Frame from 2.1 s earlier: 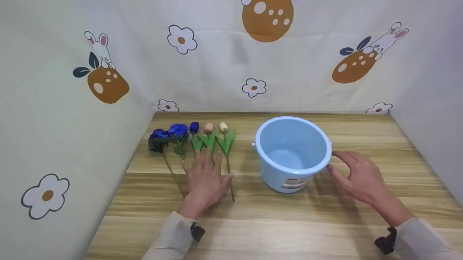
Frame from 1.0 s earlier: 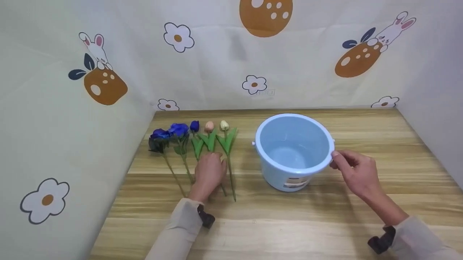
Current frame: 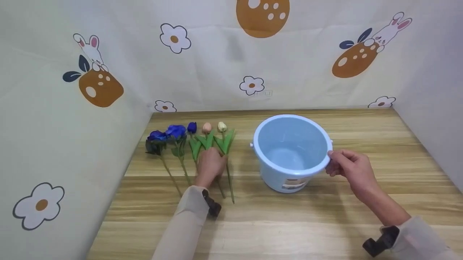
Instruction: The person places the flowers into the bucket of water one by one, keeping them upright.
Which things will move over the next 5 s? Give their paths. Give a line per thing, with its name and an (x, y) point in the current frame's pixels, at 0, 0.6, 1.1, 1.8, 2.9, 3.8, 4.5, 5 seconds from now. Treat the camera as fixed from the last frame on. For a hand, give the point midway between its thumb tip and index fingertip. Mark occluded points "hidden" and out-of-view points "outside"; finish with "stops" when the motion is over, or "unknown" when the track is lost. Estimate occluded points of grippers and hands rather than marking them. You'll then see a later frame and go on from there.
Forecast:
white tulip: (226, 154) (226, 154) (226, 154) (226, 154) (227, 150) (227, 144) (228, 139) (228, 136)
left hand: (220, 162) (220, 159) (221, 159) (222, 161) (224, 156) (225, 149) (225, 144) (226, 141)

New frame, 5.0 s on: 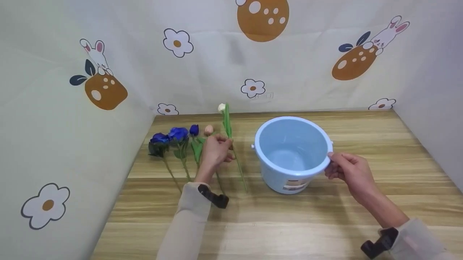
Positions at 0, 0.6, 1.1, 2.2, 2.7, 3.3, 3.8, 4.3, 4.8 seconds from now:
white tulip: (230, 138) (230, 134) (231, 130) (232, 125) (233, 123) (234, 121) (235, 119) (237, 117) (239, 116)
left hand: (228, 143) (228, 138) (229, 135) (231, 130) (232, 128) (233, 124) (235, 123) (236, 122) (239, 121)

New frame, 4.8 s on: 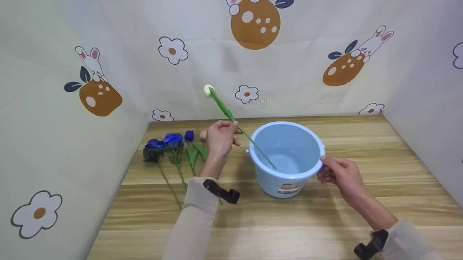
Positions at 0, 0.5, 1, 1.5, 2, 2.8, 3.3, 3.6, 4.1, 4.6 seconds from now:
white tulip: (234, 121) (240, 121) (248, 122) (253, 123) (259, 122) (269, 123) (275, 124) (279, 125) (285, 127) (289, 127)
left hand: (234, 126) (240, 127) (246, 127) (251, 127) (257, 128) (267, 128) (272, 129) (276, 131) (282, 133) (286, 132)

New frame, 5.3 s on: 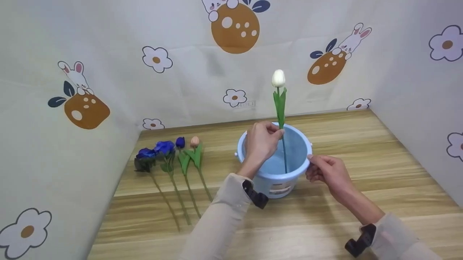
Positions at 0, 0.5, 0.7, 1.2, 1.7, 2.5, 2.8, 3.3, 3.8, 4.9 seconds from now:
white tulip: (281, 128) (286, 130) (287, 131) (289, 134) (291, 136) (290, 139) stops
left hand: (280, 133) (283, 136) (285, 137) (286, 140) (288, 142) (287, 145) (286, 147) (285, 148) (284, 149) (281, 143)

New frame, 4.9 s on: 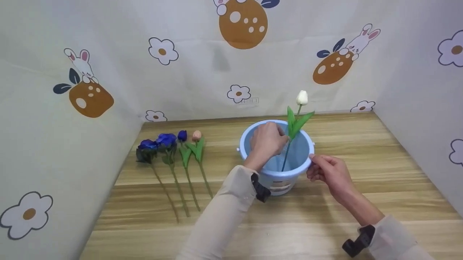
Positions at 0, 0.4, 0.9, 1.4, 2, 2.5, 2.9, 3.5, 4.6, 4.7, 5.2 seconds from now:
left hand: (283, 141) (267, 131) (245, 125) (232, 127) (212, 136) (204, 143) (193, 152) (189, 163) (194, 164) stops

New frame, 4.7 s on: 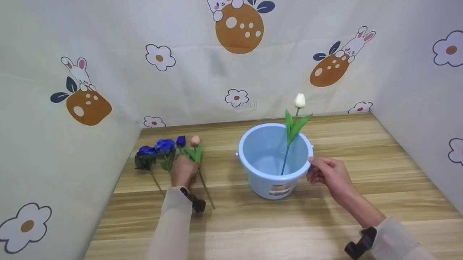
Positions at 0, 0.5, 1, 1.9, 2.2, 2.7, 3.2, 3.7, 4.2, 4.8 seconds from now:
pink tulip: (199, 166) (198, 166) (198, 166) (196, 165) (196, 163) (197, 158) (199, 154) (203, 148) (206, 142) (207, 137)
left hand: (193, 168) (193, 167) (195, 168) (197, 169) (195, 167) (197, 163) (201, 158) (204, 150) (206, 144) (209, 138)

